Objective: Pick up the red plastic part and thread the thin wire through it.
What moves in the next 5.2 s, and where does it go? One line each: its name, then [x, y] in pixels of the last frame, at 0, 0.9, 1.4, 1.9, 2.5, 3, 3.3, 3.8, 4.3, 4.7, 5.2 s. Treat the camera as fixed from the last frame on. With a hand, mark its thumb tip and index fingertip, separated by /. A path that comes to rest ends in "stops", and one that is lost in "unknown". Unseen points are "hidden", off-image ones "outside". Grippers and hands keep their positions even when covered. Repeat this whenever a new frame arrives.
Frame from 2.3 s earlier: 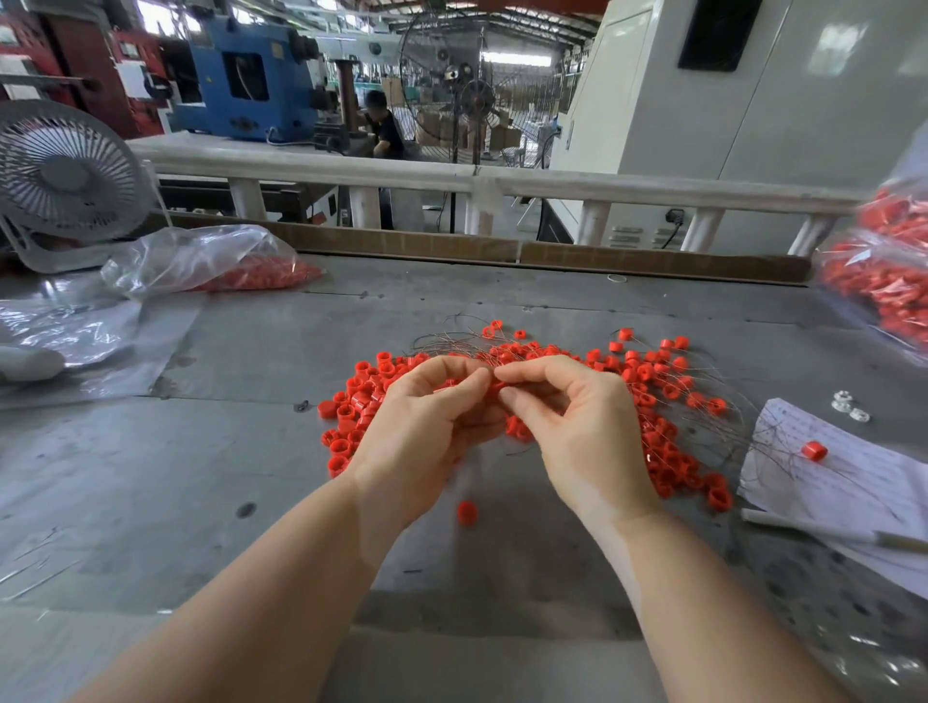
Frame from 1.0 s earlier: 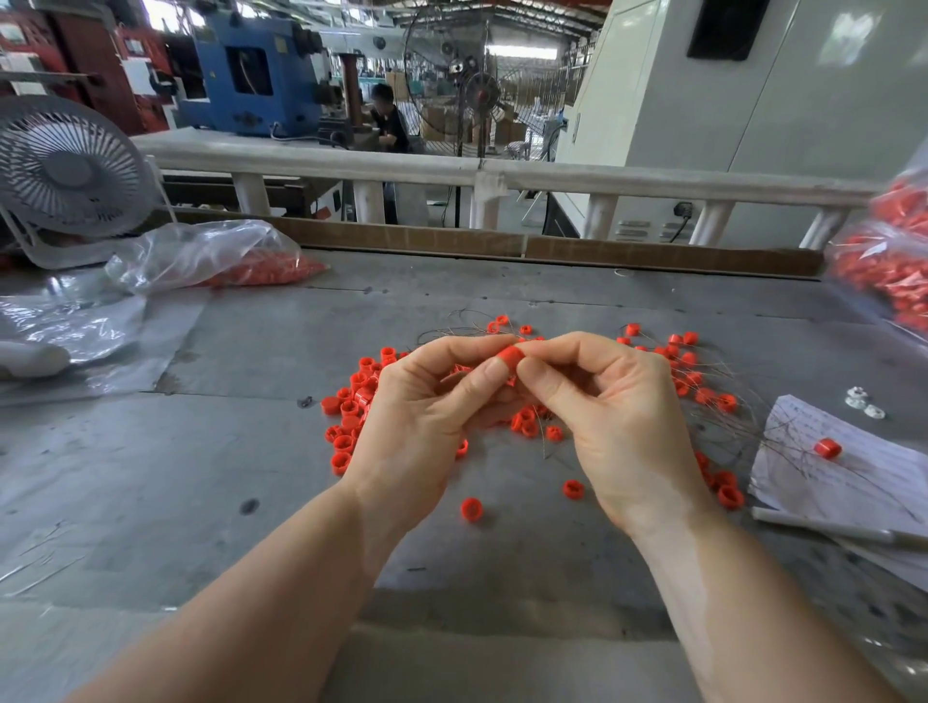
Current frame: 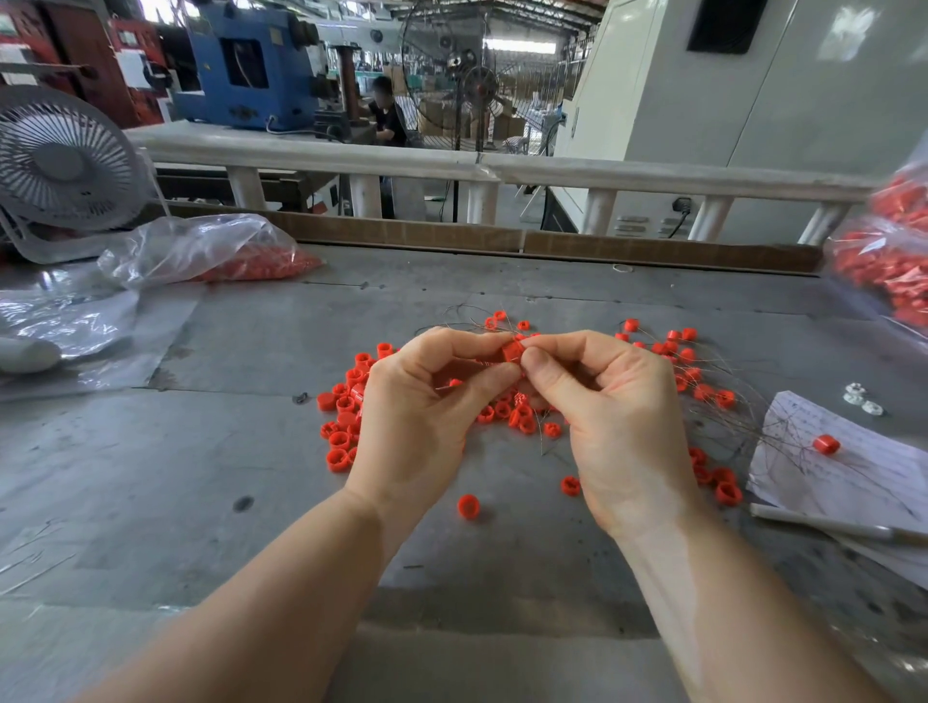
red plastic cap with thin wire: [513, 352] [496, 350] [517, 367] [519, 369] [520, 365] [507, 371] [499, 357] [505, 365] [496, 350] stops
left hand: [522, 369]/[520, 344] [497, 361]/[506, 344] [506, 355]/[538, 390] [502, 363]/[544, 392] [507, 366]/[542, 395] [507, 372]/[527, 373] [514, 363]/[524, 349] [523, 373]/[529, 355] [495, 359]/[520, 338] [497, 358]/[528, 334] [490, 354]/[522, 360]
right hand: [512, 349]/[509, 357] [507, 376]/[490, 356] [512, 370]/[518, 369] [515, 367]/[519, 365] [515, 364]/[520, 369] [497, 381]/[497, 364] [491, 361]/[497, 331] [506, 376]/[497, 351] [524, 352]/[510, 328] [533, 353]/[520, 326] [501, 363]/[488, 334]

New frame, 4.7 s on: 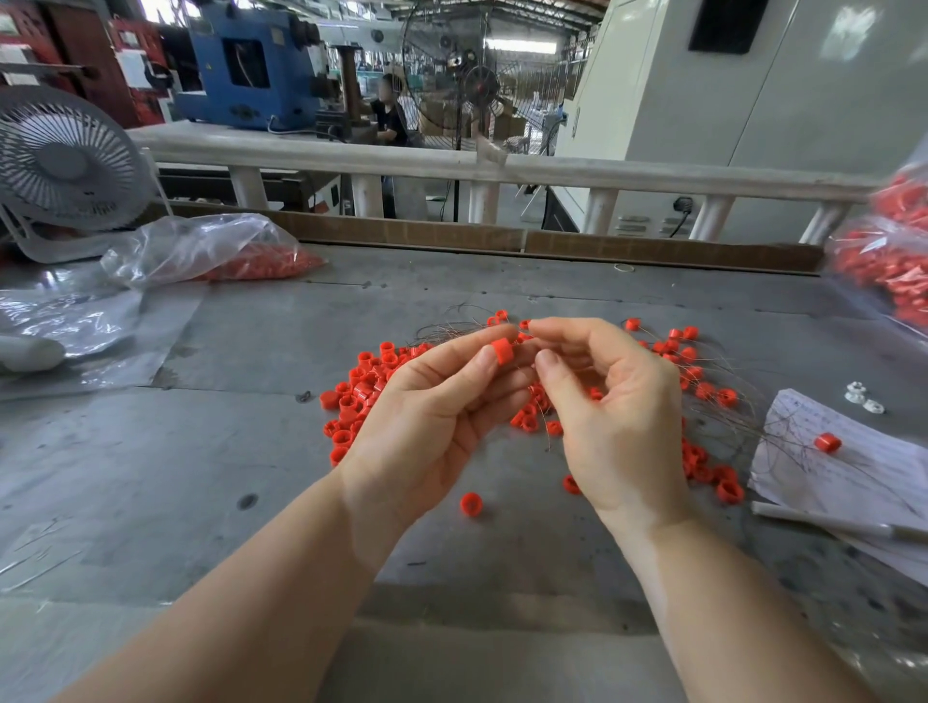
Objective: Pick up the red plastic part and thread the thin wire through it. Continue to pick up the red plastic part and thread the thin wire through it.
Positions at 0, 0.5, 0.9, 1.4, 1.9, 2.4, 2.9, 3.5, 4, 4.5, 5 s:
red plastic cap with thin wire: [502, 351] [500, 354] [514, 349] [510, 359] [512, 369] [503, 366] [495, 361] [605, 326] [635, 326] stops
red plastic cap: [471, 503] [471, 503] [471, 503] [471, 503] [471, 503] [471, 503] [471, 503] [471, 503] [471, 503] [459, 530] [494, 463]
left hand: [499, 357]/[531, 332] [493, 352]/[525, 358] [508, 365]/[528, 359] [518, 362]/[525, 347] [524, 379]/[533, 353] [509, 374]/[527, 354] [499, 368]/[512, 349] [491, 384]/[500, 357] [530, 443]/[509, 445] [499, 529]/[508, 495] [489, 411]/[490, 396]
right hand: [535, 351]/[522, 325] [504, 361]/[491, 332] [520, 351]/[505, 345] [517, 359]/[503, 362] [511, 367]/[496, 379] [509, 366]/[503, 394] [508, 366]/[501, 392] [692, 319]/[685, 330] [735, 375]/[714, 384] [585, 379]/[576, 365] [513, 411]/[500, 382]

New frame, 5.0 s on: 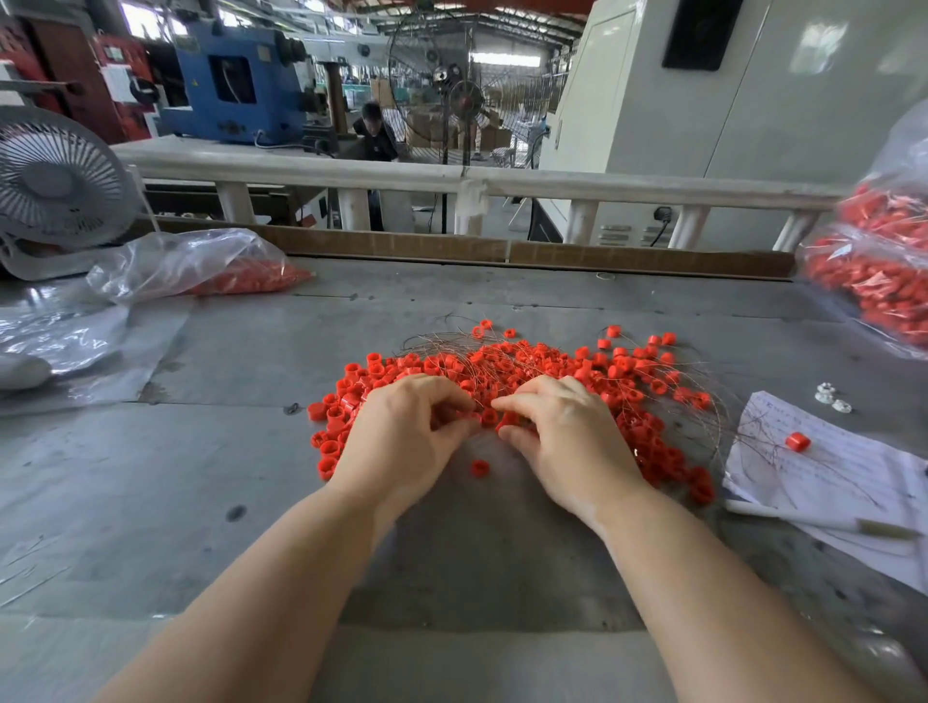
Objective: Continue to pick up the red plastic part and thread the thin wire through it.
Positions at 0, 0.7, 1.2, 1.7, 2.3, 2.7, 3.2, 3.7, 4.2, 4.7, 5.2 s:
red plastic cap: hidden hidden hidden hidden hidden hidden hidden [446, 413] [478, 373] stops
thin wire: hidden hidden hidden hidden hidden hidden [516, 387] [570, 343] [552, 340] [515, 356] [534, 349]
left hand: [473, 418]/[474, 404] [485, 424]/[489, 412] [481, 411]/[494, 377] [475, 407]/[489, 396] [482, 410]/[488, 392] [489, 415]/[495, 397] [492, 426]/[498, 416] [477, 409]/[491, 399] [477, 392]/[495, 359] [492, 397]/[497, 369] [488, 399]/[486, 366]
right hand: [497, 418]/[484, 390] [499, 420]/[490, 410] [514, 405]/[498, 378] [519, 404]/[520, 390] [546, 404]/[508, 394] [536, 412]/[508, 396] [527, 386]/[510, 372] [583, 333]/[568, 317] [572, 325]/[559, 313] [526, 353]/[521, 348] [556, 341]/[546, 340]

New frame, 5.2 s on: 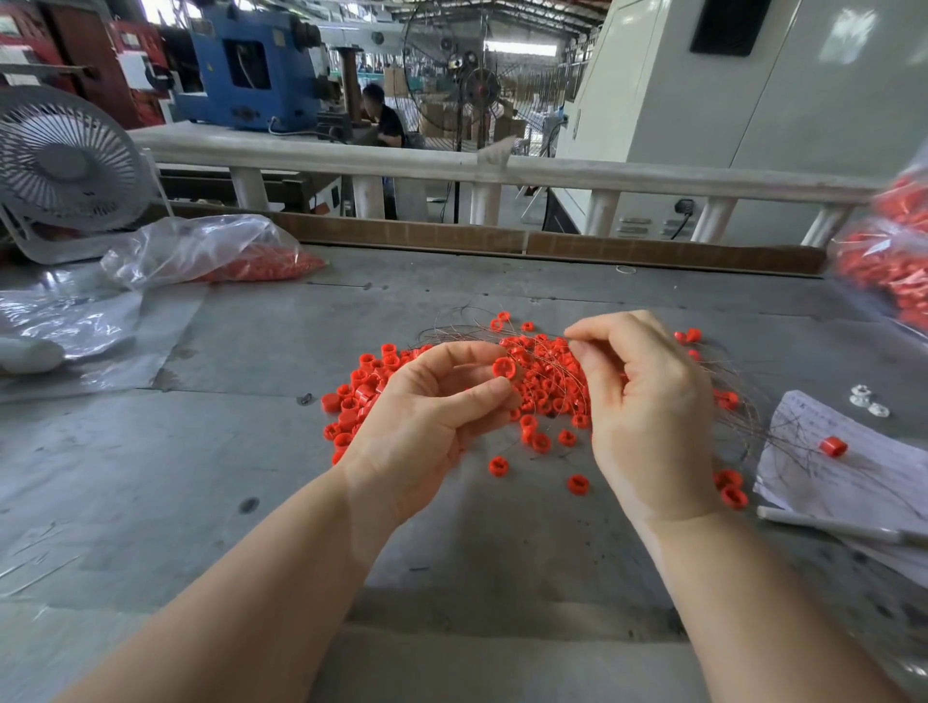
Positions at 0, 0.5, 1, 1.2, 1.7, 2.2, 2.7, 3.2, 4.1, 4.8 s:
thin wire: [560, 344] [529, 354] [529, 358] [529, 357] [528, 363] [527, 364] [527, 360] [526, 358] [524, 365] [522, 368]
left hand: [511, 394]/[509, 360] [499, 379]/[517, 352] [492, 378]/[511, 352] [493, 377]/[511, 354] [484, 377]/[511, 357] [487, 372]/[505, 350] [487, 373]/[510, 346] [489, 375]/[512, 345] [482, 368]/[517, 345] [491, 378]/[514, 344]
right hand: [583, 335]/[572, 334] [554, 352]/[533, 347] [551, 352]/[533, 355] [553, 353]/[535, 354] [548, 358]/[531, 358] [544, 363]/[526, 364] [548, 360]/[529, 360] [544, 358]/[525, 357] [540, 365]/[521, 364] [536, 368]/[517, 365]

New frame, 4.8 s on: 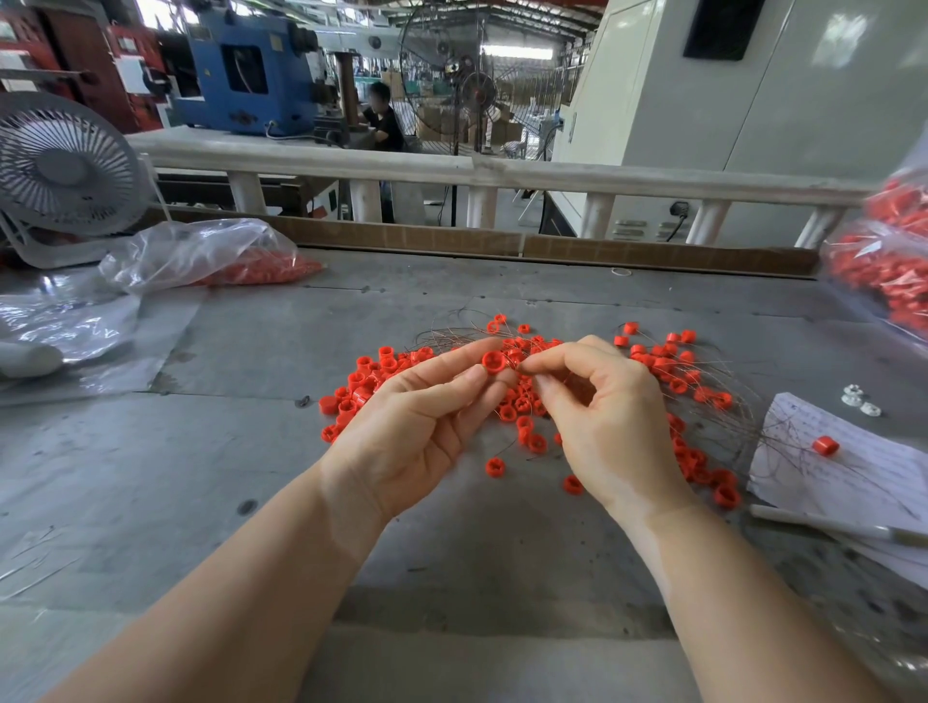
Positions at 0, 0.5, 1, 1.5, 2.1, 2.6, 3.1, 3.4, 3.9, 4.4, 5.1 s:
red plastic cap: [493, 361] [500, 366] [493, 361] [494, 362] [478, 372] [479, 373] [493, 374] stops
thin wire: [518, 370] [517, 374] [514, 370] [513, 375] [509, 399] [508, 404] [516, 423] [529, 449] [536, 457] stops
small red plastic insert: hidden hidden hidden hidden [537, 444] [535, 443] [527, 383] [530, 374] [544, 367] [536, 368] [528, 372]
left hand: [486, 379]/[509, 345] [492, 386]/[516, 353] [486, 381]/[508, 353] [488, 378]/[507, 352] [478, 380]/[485, 362] [477, 377]/[484, 361] [489, 380]/[503, 365] stops
right hand: [531, 369]/[513, 366] [527, 373]/[509, 372] [522, 372]/[500, 365] [497, 390]/[490, 391] [536, 415]/[523, 406] [524, 421]/[521, 417] [521, 380]/[525, 381] [523, 370]/[526, 367] [536, 372]/[525, 347] [533, 371]/[530, 354] [528, 369]/[519, 361]

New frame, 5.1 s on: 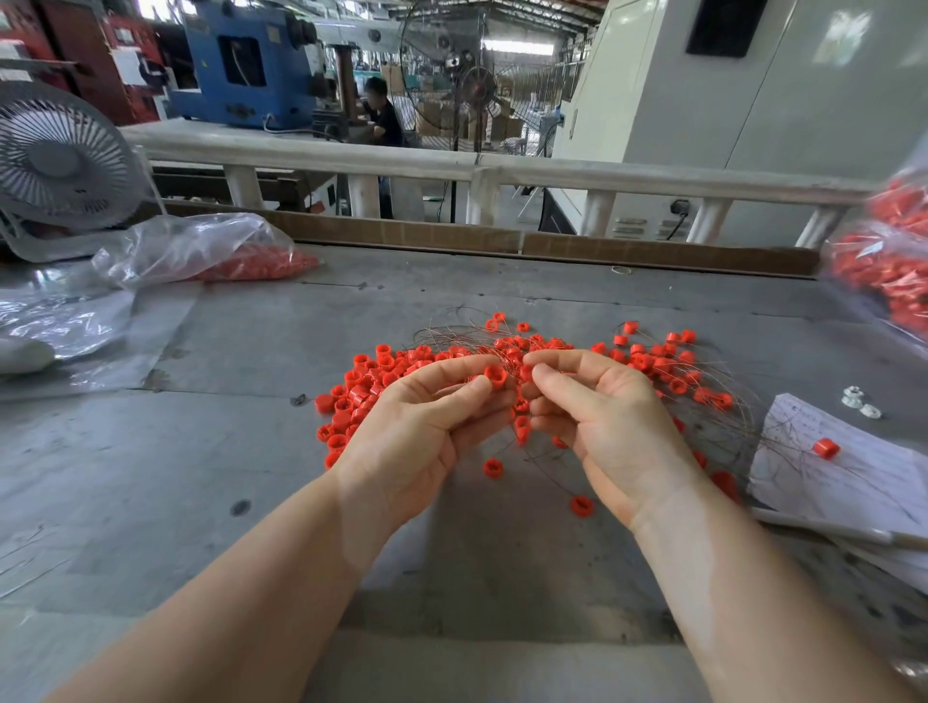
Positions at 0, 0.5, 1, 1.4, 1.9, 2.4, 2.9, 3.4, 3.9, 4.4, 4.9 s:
small red plastic insert: [528, 373] [524, 372] [523, 367] [518, 367] [511, 371] [509, 372] [507, 371] [505, 373] stops
right hand: [527, 369]/[519, 361] [524, 377]/[516, 361] [523, 371]/[523, 364] [517, 370]/[513, 365] [515, 368]/[506, 364] [516, 374]/[506, 369] [517, 375]/[504, 370] [515, 378]/[502, 373] [514, 378]/[501, 377] stops

